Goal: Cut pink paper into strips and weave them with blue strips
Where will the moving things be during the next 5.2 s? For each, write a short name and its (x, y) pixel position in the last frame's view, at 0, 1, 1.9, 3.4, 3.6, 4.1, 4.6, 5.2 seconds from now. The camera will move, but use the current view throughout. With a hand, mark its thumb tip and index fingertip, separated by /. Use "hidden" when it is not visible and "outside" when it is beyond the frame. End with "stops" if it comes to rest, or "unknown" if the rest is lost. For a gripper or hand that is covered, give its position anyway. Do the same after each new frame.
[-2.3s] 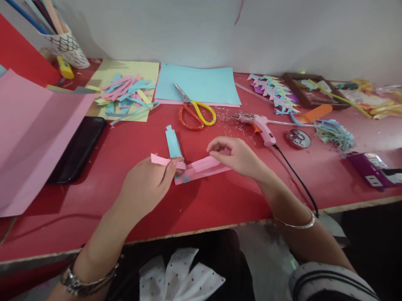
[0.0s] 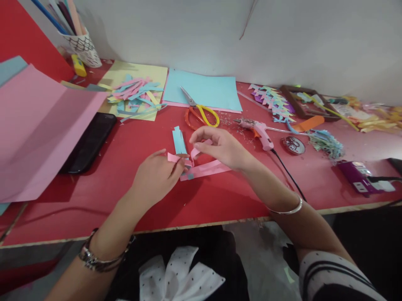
pink paper strips: (195, 164) (196, 170) (190, 166) (192, 164) (193, 167) (195, 169) (197, 168) (200, 170)
left hand: (180, 161)/(184, 165) (184, 159)/(186, 166) (180, 161)/(181, 165) (184, 159)/(177, 175) (182, 159)/(176, 174) (182, 158)/(175, 176) (184, 158)/(177, 172) (182, 158)/(179, 171)
right hand: (196, 144)/(193, 144) (205, 162)/(215, 166) (196, 166)/(197, 162) (201, 162)/(203, 165) (216, 177)/(213, 169) (219, 172)/(217, 162) (221, 167)/(220, 152) (213, 176)/(232, 144)

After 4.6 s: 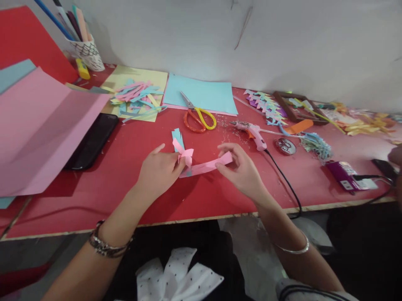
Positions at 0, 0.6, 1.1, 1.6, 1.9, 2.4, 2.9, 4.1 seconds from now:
pink paper strips: (195, 166) (198, 167) (196, 163) (185, 151) (179, 151) stops
long blue paper strip: (144, 115) (144, 115) (144, 115) (144, 115) (144, 115) (144, 115) (143, 114) (198, 139)
right hand: (217, 164)/(217, 151) (210, 172)/(227, 143) (198, 175)/(186, 163) (191, 168)/(182, 158) (191, 170)/(180, 158) (184, 127)/(176, 128) (161, 111)/(155, 113) (202, 163)/(201, 166)

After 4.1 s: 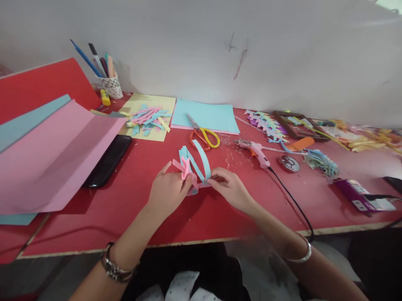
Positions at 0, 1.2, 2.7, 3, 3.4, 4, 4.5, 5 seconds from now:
pink paper strips: (187, 172) (215, 179) (209, 186) (213, 185) (213, 185) (213, 185) (211, 186) (208, 186)
long blue paper strip: (204, 159) (211, 203) (215, 238) stops
left hand: (188, 175)/(185, 184) (194, 186)/(196, 183) (199, 190)/(197, 187) (198, 190)/(198, 184) (196, 190)/(197, 184) (198, 190)/(196, 183) (192, 181)/(188, 189) (193, 178)/(185, 191)
right hand: (208, 181)/(207, 184) (210, 210)/(205, 217) (217, 185)/(216, 187) (228, 181)/(226, 188) (214, 188)/(214, 182) (215, 173)/(220, 181) (212, 188)/(213, 182) (220, 187)/(215, 187)

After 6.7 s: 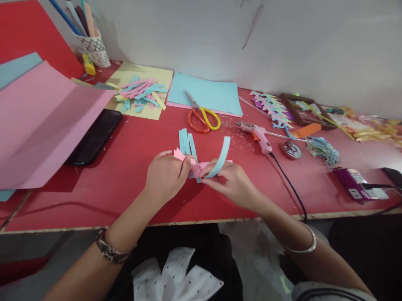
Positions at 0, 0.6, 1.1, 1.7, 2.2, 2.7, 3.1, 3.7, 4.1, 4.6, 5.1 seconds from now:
pink paper strips: (193, 166) (190, 163) (189, 163) (188, 163) (189, 163) (196, 164) (215, 166) (207, 170) (207, 171) (205, 170) (204, 170)
long blue paper strip: (221, 161) (206, 151) (202, 149) (197, 156) (197, 154) (198, 150) (199, 151) (199, 151) (199, 150) stops
left hand: (187, 157)/(183, 172) (187, 157)/(184, 171) (189, 157)/(182, 175) (188, 157)/(185, 172) (188, 158)/(186, 174) (197, 168)/(193, 170) (184, 184)/(195, 177) (188, 187)/(197, 180) (186, 186)/(197, 180) (176, 184)/(186, 179) (176, 187)/(190, 179)
right hand: (201, 180)/(198, 182) (201, 167)/(204, 169) (201, 172)/(200, 170) (200, 174)/(201, 175) (203, 170)/(205, 173) (206, 178)/(202, 173) (225, 155)/(222, 147) (205, 179)/(199, 166) (204, 179)/(198, 168) (204, 177)/(200, 170) (202, 177)/(197, 169)

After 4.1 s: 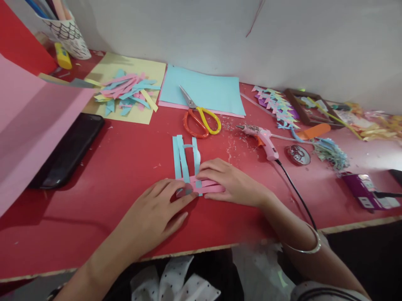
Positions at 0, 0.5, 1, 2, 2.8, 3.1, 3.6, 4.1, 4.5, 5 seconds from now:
pink paper strips: (207, 186) (204, 186) (203, 186) (202, 188) (200, 186) (202, 187) (202, 186) (204, 182) (211, 197) (211, 197)
long blue paper strip: (197, 161) (195, 161) (193, 161) (193, 162) (191, 161) (192, 160) (192, 160) (192, 160) (190, 168) (189, 170)
left hand: (182, 207)/(194, 197) (170, 208)/(182, 197) (170, 210)/(187, 197) (173, 213)/(186, 197) (173, 214)/(186, 196) (172, 212)/(186, 196) (172, 213)/(186, 197) (189, 218)/(192, 191) (188, 234)/(190, 201) (184, 232)/(189, 204)
right hand: (202, 197)/(196, 183) (203, 195)/(198, 186) (200, 195)/(195, 185) (196, 200)/(192, 182) (194, 194)/(191, 183) (197, 194)/(193, 183) (196, 197)/(191, 182) (196, 191)/(187, 174) (199, 168)/(187, 153) (191, 168)/(178, 164)

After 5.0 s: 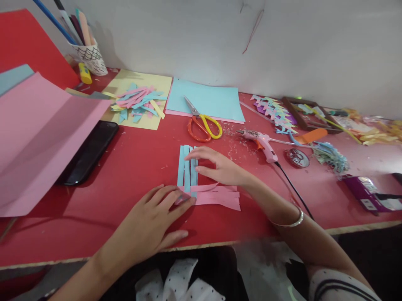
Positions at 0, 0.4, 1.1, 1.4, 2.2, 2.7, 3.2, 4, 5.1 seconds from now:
right hand: (196, 168)/(184, 165) (192, 178)/(188, 165) (195, 148)/(190, 146) (201, 144)/(194, 148) (203, 142)/(193, 143) (200, 154)/(187, 154) (197, 161)/(200, 160) (193, 155)/(197, 156) (193, 166)/(195, 167)

